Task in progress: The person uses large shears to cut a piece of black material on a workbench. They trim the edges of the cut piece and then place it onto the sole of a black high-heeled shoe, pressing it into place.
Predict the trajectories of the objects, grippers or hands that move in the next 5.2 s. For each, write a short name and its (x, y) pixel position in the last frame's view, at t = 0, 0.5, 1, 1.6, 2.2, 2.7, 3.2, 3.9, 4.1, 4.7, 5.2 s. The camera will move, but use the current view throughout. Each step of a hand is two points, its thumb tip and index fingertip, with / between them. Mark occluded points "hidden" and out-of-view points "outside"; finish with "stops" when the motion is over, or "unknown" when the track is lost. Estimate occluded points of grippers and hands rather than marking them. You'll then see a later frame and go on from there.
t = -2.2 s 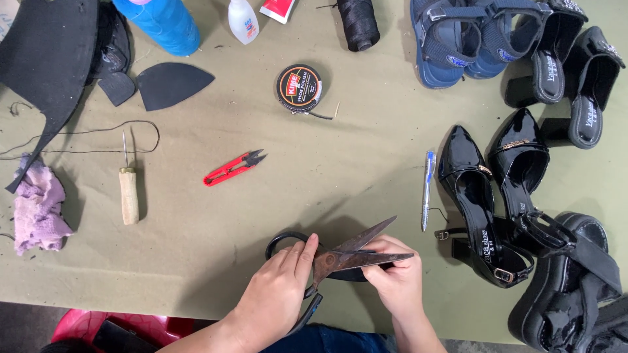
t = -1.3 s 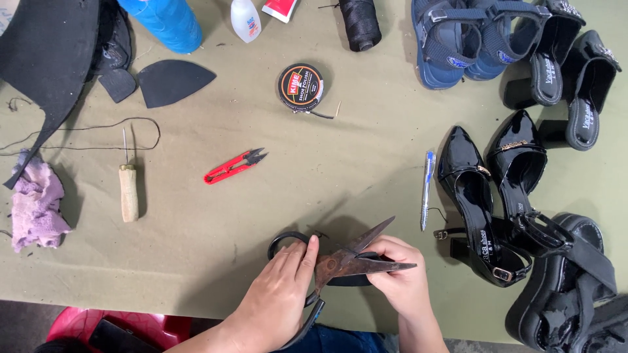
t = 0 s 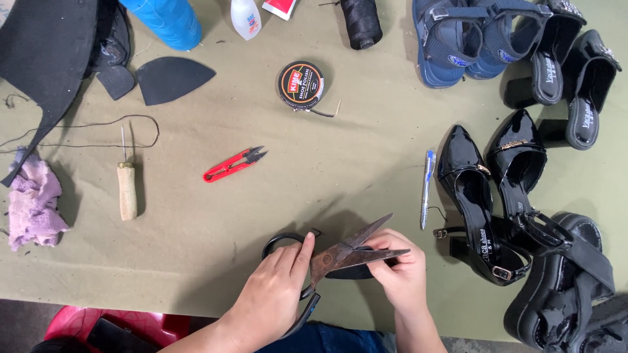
right hand: (366, 253)/(362, 254) (367, 251)/(362, 253) (364, 257)/(361, 256) (364, 249)/(363, 253) (366, 261)/(360, 255) (365, 258)/(361, 254) (361, 261)/(361, 257) (363, 259)/(362, 255) (361, 263)/(359, 260) (362, 263)/(357, 254) (352, 256)/(355, 253)

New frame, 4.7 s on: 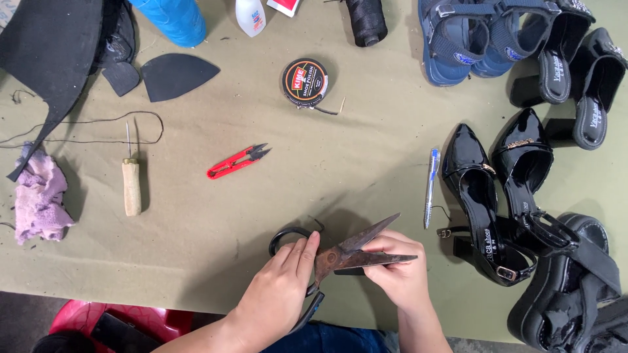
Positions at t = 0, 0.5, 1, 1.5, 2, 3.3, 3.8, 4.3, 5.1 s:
large rusty shears with black handles: (330, 259) (327, 257) (330, 256) (329, 255) (293, 229) (252, 239) (324, 254) stops
pointed black rubber sole piece: (356, 270) (357, 266) (356, 267) (357, 264) (353, 259) (358, 247) (363, 258) (358, 261) (369, 254)
thin black rubber offcut strip: (318, 222) (313, 224) (323, 222) (332, 213) (345, 202) stops
left hand: (293, 275)/(314, 235) (289, 275)/(310, 232) (291, 275)/(314, 234) (289, 279)/(312, 236) (279, 269)/(283, 206) (266, 265)/(259, 225) (294, 295)/(311, 238) (297, 294)/(314, 240) (297, 278)/(319, 243)
right hand: (364, 261)/(360, 252) (355, 254)/(358, 251) (361, 255)/(356, 249) (364, 253)/(356, 250) (367, 239)/(364, 237) (382, 230)/(378, 226) (366, 244)/(362, 242) (359, 252)/(355, 250) (371, 251)/(363, 244)

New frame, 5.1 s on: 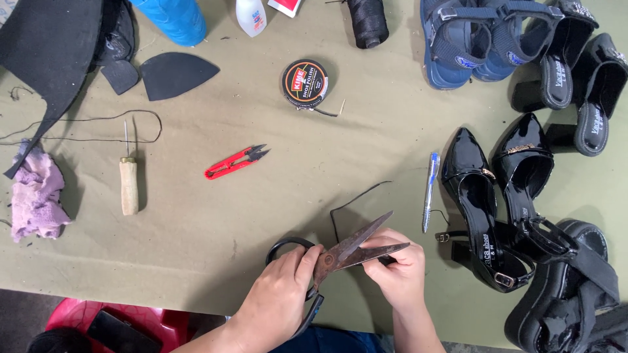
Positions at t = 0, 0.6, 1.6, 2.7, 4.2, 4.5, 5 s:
large rusty shears with black handles: (326, 261) (325, 262) (320, 258) (328, 272) (251, 222) stops
pointed black rubber sole piece: (367, 259) (368, 259) (354, 266) (376, 264) (315, 232) (296, 221) (308, 237)
left hand: (295, 281)/(317, 247) (296, 290)/(315, 254) (302, 296)/(308, 241) (292, 293)/(315, 252) (291, 281)/(294, 232) (302, 247)/(312, 197) (310, 253)/(332, 220)
right hand: (369, 256)/(361, 249) (365, 253)/(359, 254) (371, 242)/(371, 239) (366, 258)/(369, 259) (334, 249)/(352, 221) (326, 261)/(342, 228) (454, 213)/(470, 194)

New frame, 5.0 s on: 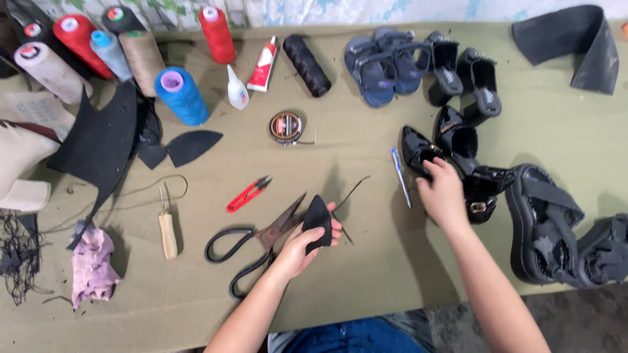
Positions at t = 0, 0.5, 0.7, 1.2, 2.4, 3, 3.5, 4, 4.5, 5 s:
pointed black rubber sole piece: (317, 223) (319, 223) (317, 222) (414, 171) (398, 185) (387, 193) (386, 193) (390, 193) (386, 189) (389, 188)
black patent high-heeled shoe with ankle strap: (435, 169) (462, 152) (439, 147) (390, 188) (389, 208) (383, 214) stops
blue and clear ballpoint pen: (401, 176) (401, 176) (391, 181) (428, 156) stops
left hand: (321, 230)/(331, 207) (321, 230)/(330, 214) (314, 222)/(318, 198) (430, 189)/(397, 143) (407, 211)/(394, 169) (399, 218)/(378, 184) (400, 219)/(377, 184) (401, 215)/(381, 179) (392, 213)/(374, 178) (389, 214)/(366, 182)
right hand: (420, 180)/(425, 164) (469, 143)/(464, 144) (465, 164)/(458, 150) (404, 208)/(391, 190) (411, 207)/(416, 178) (404, 215)/(407, 194) (403, 218)/(407, 196) (409, 213)/(408, 185) (408, 213)/(409, 185) (431, 194)/(401, 175)

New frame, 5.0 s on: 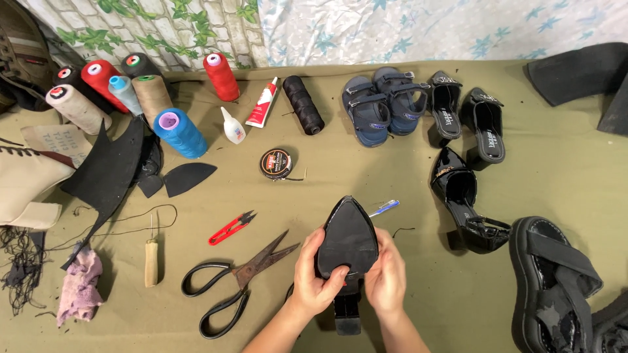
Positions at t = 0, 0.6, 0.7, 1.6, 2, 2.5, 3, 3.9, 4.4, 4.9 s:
pointed black rubber sole piece: (347, 240) (348, 246) (347, 248) (355, 269) (354, 270) (363, 264) (368, 257) (358, 259) (372, 262) (372, 252)
black patent high-heeled shoe with ankle strap: (347, 264) (347, 271) (346, 272) (350, 290) (348, 290) (352, 283) (355, 280) (346, 283) (359, 281) (362, 273)
left hand: (343, 269)/(321, 233) (344, 274)/(325, 236) (344, 275)/(325, 237) (350, 294)/(333, 259) (350, 297)/(331, 261) (360, 294)/(362, 276) (360, 291)/(362, 273) (354, 290)/(345, 262) (369, 293)/(369, 278) (375, 289)/(384, 275)
right hand: (390, 252)/(367, 226) (358, 215)/(344, 201) (356, 216)/(343, 203) (366, 243)/(354, 227) (369, 246)/(353, 225) (377, 235)/(362, 223) (378, 227)/(364, 216) (371, 229)/(364, 222) (380, 231)/(364, 227) (383, 207)/(368, 219)

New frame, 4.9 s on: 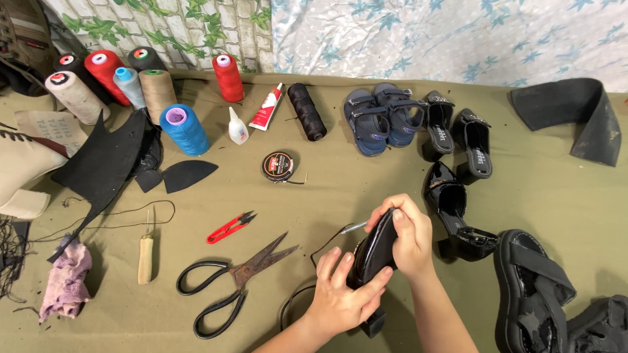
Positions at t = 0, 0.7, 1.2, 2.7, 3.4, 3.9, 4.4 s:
pointed black rubber sole piece: (381, 250) (395, 250) (335, 220) (390, 249) (411, 239) (401, 230) (397, 224)
black patent high-heeled shoe with ankle strap: (371, 270) (383, 270) (336, 253) (375, 268) (390, 255) (381, 249) (382, 242)
left hand: (379, 287)/(389, 273) (388, 296)/(362, 237) (327, 228)/(322, 204) (394, 269)/(368, 234) (403, 277)/(389, 234) (390, 262)/(409, 245) (387, 251)/(406, 238)
right hand: (396, 207)/(379, 218) (401, 201)/(388, 213) (326, 179)/(328, 180) (400, 198)/(366, 228) (417, 197)/(392, 226) (410, 194)/(385, 220) (408, 184)/(380, 211)

